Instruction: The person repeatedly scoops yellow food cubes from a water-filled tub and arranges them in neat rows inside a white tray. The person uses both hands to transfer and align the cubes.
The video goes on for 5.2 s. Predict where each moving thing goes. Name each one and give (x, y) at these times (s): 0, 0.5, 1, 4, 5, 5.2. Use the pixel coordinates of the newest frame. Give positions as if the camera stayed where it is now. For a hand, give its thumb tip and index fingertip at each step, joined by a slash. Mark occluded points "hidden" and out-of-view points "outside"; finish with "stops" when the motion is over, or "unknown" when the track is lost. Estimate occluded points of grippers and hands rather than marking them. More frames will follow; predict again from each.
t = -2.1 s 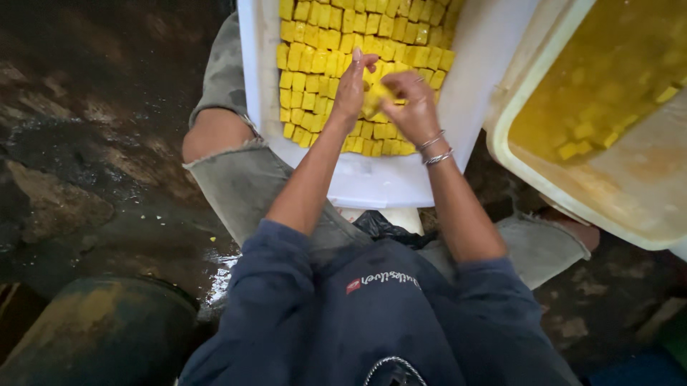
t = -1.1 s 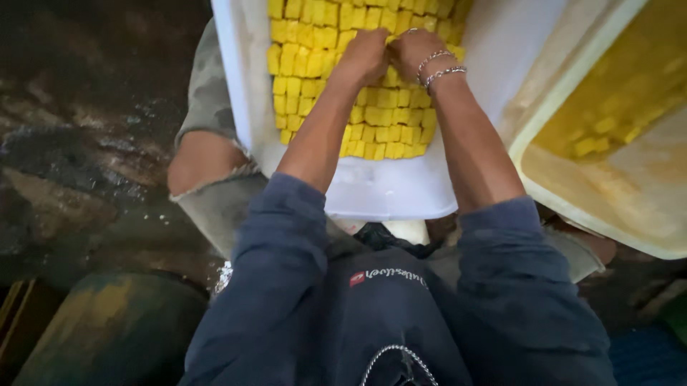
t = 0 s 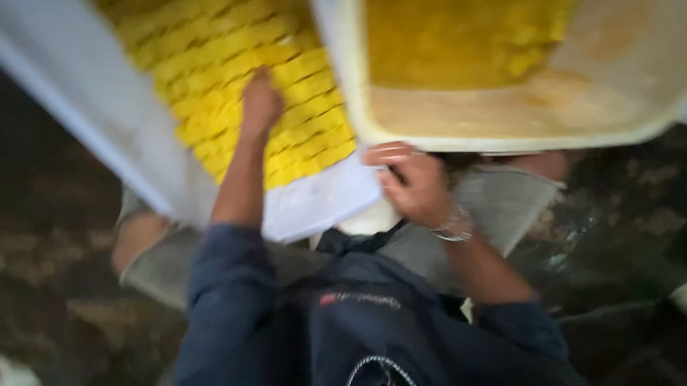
bunch of yellow food cubes: hidden hidden (524, 40) (492, 19) (283, 162) (228, 121)
left hand: (272, 84)/(266, 65) outside outside unknown
right hand: (387, 167)/(383, 161) (509, 54)/(520, 46) (494, 43)/(511, 37) (479, 53)/outside (283, 181)/(281, 146) (235, 135)/(235, 116)

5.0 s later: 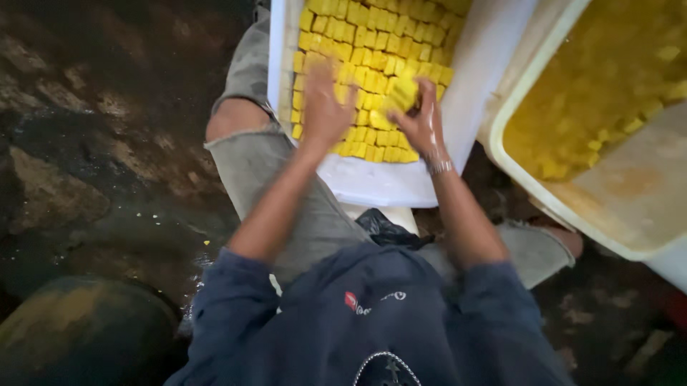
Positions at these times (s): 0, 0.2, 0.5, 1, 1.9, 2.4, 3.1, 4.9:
bunch of yellow food cubes: (403, 93) (365, 32) (363, 50) hidden hidden hidden hidden hidden
left hand: (354, 84)/(331, 55) (292, 33)/(257, 1) (281, 25)/(252, 1) (282, 26)/(260, 19) (192, 83)/(176, 82) (186, 112)/(172, 110) (240, 1)/outside outside
right hand: (389, 110)/(412, 77) (363, 48)/(374, 32) (352, 57)/(365, 43) (357, 79)/(347, 44) (427, 214)/(428, 220) (403, 211)/(404, 220) (509, 97)/(502, 92) unknown

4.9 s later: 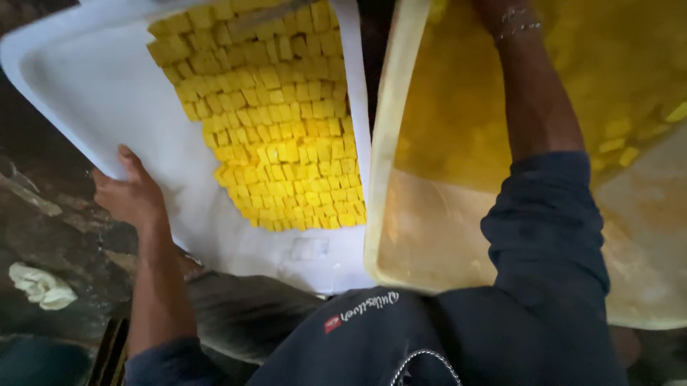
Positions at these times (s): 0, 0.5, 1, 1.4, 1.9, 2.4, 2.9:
bunch of yellow food cubes: hidden hidden (474, 94) (347, 282) (244, 266) (214, 191) hidden
left hand: (125, 148)/(115, 163) (128, 145)/(119, 158) (144, 152)/(118, 156) (319, 287)/(339, 259) (223, 266)/(243, 247) (119, 226)/(110, 227) (139, 201)/(125, 208)

